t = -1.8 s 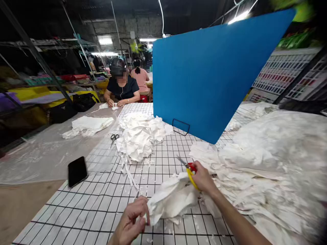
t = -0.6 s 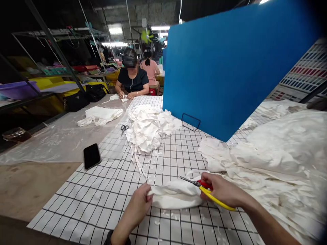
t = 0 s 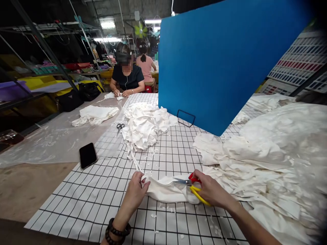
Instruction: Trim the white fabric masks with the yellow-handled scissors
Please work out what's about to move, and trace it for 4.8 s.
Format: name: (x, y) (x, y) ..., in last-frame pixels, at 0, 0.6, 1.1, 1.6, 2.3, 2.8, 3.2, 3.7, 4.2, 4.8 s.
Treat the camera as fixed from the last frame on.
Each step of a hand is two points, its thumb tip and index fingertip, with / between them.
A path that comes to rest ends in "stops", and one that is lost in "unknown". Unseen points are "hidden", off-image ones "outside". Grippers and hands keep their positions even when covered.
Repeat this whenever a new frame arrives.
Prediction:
yellow and red handled scissors: (193, 186) (208, 171) (211, 202) (207, 209) (184, 186) (200, 187) (195, 194) (196, 195) (195, 196) (214, 190)
white fabric mask: (169, 190) (166, 156) (177, 160) (175, 162) (172, 162) (172, 162) (172, 162) (171, 163) (172, 163) (175, 160)
left hand: (147, 180)/(144, 183) (163, 119)/(162, 120) (185, 180)/(183, 196) (187, 185)/(187, 190) (170, 190)/(174, 194) (177, 183)/(180, 187) (179, 186)/(182, 192) (180, 188)/(183, 193) (181, 189)/(184, 195) (170, 162)/(171, 167)
right hand: (193, 188)/(194, 182) (205, 177)/(209, 173) (203, 196)/(206, 202) (195, 212)/(201, 214) (176, 186)/(183, 183) (190, 189)/(198, 185) (190, 199)/(195, 189) (190, 201)/(196, 193) (190, 200)/(197, 194) (206, 190)/(215, 190)

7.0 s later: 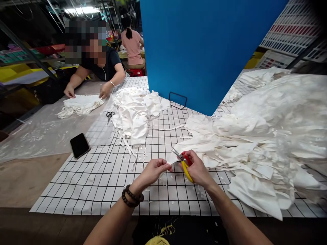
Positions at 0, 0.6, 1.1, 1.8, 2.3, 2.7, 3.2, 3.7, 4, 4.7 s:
yellow and red handled scissors: (184, 163) (224, 167) (212, 175) (210, 175) (208, 175) (231, 159) (201, 140) (201, 123) (196, 126) (183, 156)
white fabric mask: (183, 148) (203, 149) (202, 150) (200, 149) (199, 149) (189, 152) (174, 154) (168, 152) (164, 152) (159, 150)
left hand: (171, 164)/(170, 169) (194, 157)/(192, 162) (196, 164)/(198, 165) (194, 164)/(196, 167) (194, 164)/(195, 168) (169, 166)/(171, 172) (153, 168)/(151, 174) (137, 155)/(136, 160) (142, 150)/(139, 149) (174, 154)/(177, 156)
right hand: (180, 165)/(184, 158) (207, 168)/(214, 163) (209, 179)/(216, 171) (208, 178)/(214, 173) (203, 176)/(214, 175) (221, 157)/(230, 158) (201, 144)/(201, 138) (195, 130)/(200, 126) (192, 133)/(198, 129) (176, 157)/(184, 154)

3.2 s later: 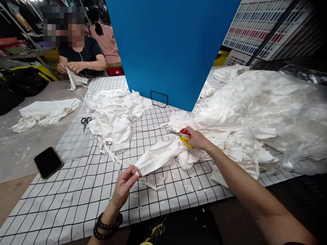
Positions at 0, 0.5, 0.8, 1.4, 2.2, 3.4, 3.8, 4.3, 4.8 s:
yellow and red handled scissors: (183, 137) (181, 120) (177, 124) (167, 156) (173, 156) (172, 168) (183, 161) (197, 159) (210, 157)
white fabric mask: (158, 155) (152, 154) (148, 155) (142, 154) (144, 153) (146, 152) (151, 152) (127, 133) (127, 133)
left hand: (137, 174)/(136, 181) (118, 164)/(118, 169) (124, 156)/(122, 156) (157, 155)/(162, 157) (151, 160)/(155, 162) (156, 164)/(160, 168) (157, 165)/(153, 158) (131, 121)/(125, 112) (177, 157)/(178, 158)
right hand: (184, 141)/(183, 135) (176, 128)/(180, 124) (174, 131)/(179, 127) (160, 159)/(168, 153) (165, 161)/(172, 155) (166, 173)/(177, 165) (176, 164)/(185, 161) (193, 161)/(199, 157) (206, 160)/(209, 156)

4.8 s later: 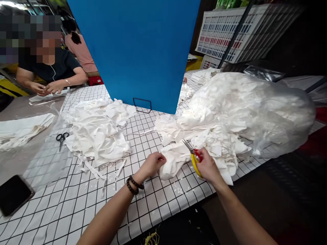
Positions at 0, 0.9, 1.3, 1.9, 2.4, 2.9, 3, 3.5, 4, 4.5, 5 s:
yellow and red handled scissors: (194, 157) (185, 161) (198, 163) (176, 172) (160, 170) (173, 178) (171, 178) (169, 180) (169, 180) (186, 159) (163, 162)
white fabric mask: (174, 162) (154, 156) (140, 151) (141, 152) (135, 153) (138, 154) (138, 154) (137, 155) (137, 155) (134, 156) (123, 164)
left hand: (164, 162)/(165, 162) (155, 153)/(154, 156) (142, 140)/(142, 142) (159, 177)/(162, 182) (149, 173)/(155, 176) (153, 174)/(158, 180) (153, 175)/(158, 181) (154, 176)/(157, 183) (153, 177)/(157, 183) (144, 175)/(149, 179) (116, 178)/(110, 176)
right hand: (190, 160)/(193, 156) (178, 162)/(182, 156) (186, 168)/(191, 162) (165, 176)/(171, 168) (153, 175)/(160, 166) (171, 184)/(173, 174) (170, 184)/(171, 174) (166, 183)/(172, 177) (167, 183)/(173, 177) (176, 164)/(185, 161) (164, 165)/(164, 160)

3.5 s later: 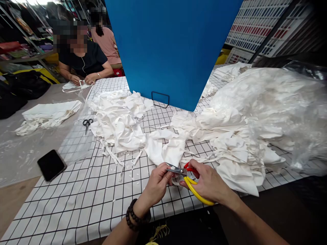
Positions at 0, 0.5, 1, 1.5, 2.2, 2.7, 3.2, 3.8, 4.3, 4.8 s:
yellow and red handled scissors: (188, 177) (187, 177) (208, 159) (179, 158) (182, 137) (175, 136) (157, 159) (172, 202) (170, 164) (178, 188)
white fabric mask: (165, 147) (165, 147) (166, 148) (151, 154) (151, 154) (143, 149) (139, 153) (141, 160) (142, 159) (143, 157)
left hand: (174, 171)/(176, 177) (173, 171)/(176, 178) (163, 168)/(168, 172) (136, 166)/(130, 163) (162, 163)/(161, 164) (130, 138)/(133, 140) (128, 143)/(134, 143) (158, 159)/(163, 160) (155, 162)/(158, 163) (147, 159)/(149, 155)
right hand: (185, 180)/(192, 174) (185, 179)/(192, 174) (196, 162)/(205, 161) (180, 161)/(181, 156) (173, 142)/(176, 138) (168, 142)/(174, 137) (150, 167)/(158, 158) (185, 196)/(178, 199) (160, 168)/(165, 164) (183, 179)/(177, 181)

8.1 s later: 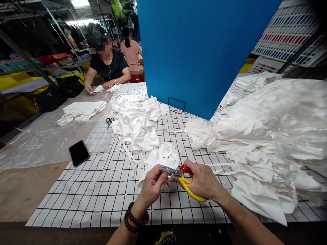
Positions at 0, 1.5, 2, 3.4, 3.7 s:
yellow and red handled scissors: (183, 177) (186, 184) (177, 201) (214, 180) (209, 184)
white fabric mask: (160, 161) (147, 135) stops
white fabric mask: hidden (238, 150) (237, 153) (191, 159) (191, 159)
left hand: (166, 173)/(170, 176) (203, 156)/(204, 170) (207, 170)/(202, 171) (190, 171)/(192, 178) (193, 174)/(196, 181)
right hand: (180, 179)/(187, 174) (192, 186)/(189, 180) (184, 205)/(182, 198) (208, 188)/(217, 177) (202, 192)/(212, 180)

